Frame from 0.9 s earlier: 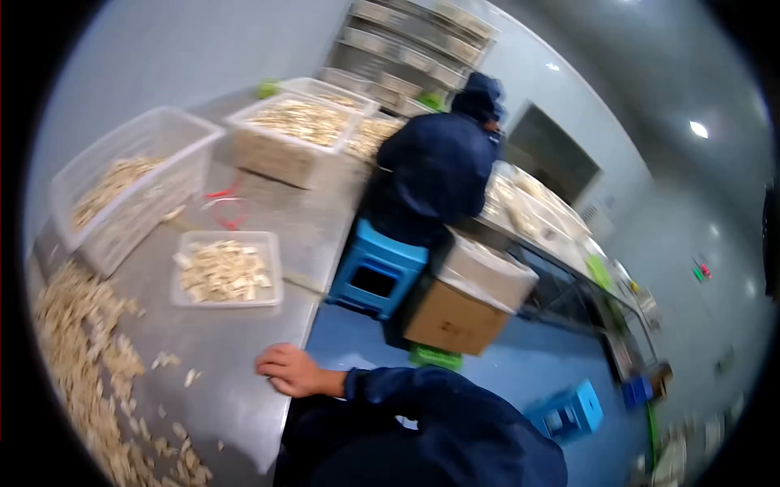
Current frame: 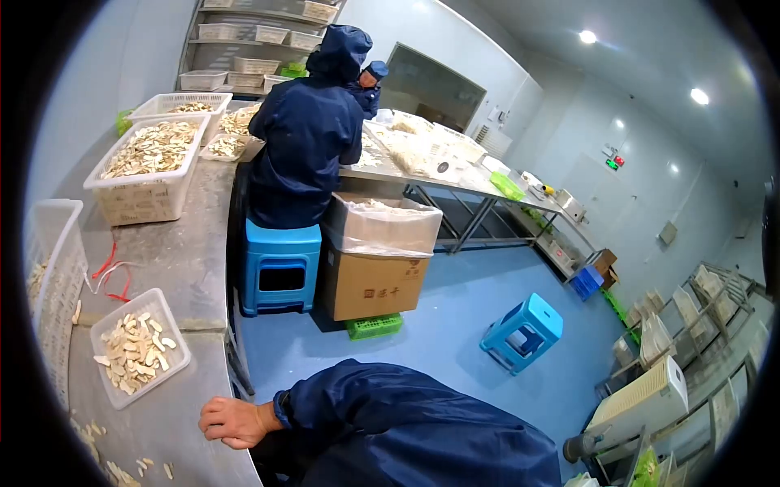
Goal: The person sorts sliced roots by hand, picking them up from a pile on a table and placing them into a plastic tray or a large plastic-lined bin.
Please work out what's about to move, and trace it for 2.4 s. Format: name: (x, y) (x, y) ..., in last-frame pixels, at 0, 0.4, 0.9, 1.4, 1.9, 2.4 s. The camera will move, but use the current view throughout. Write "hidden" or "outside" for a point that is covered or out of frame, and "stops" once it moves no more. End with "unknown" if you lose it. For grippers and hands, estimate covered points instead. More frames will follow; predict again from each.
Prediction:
handful of pale root slices: hidden outside hidden hidden hidden (113, 347)

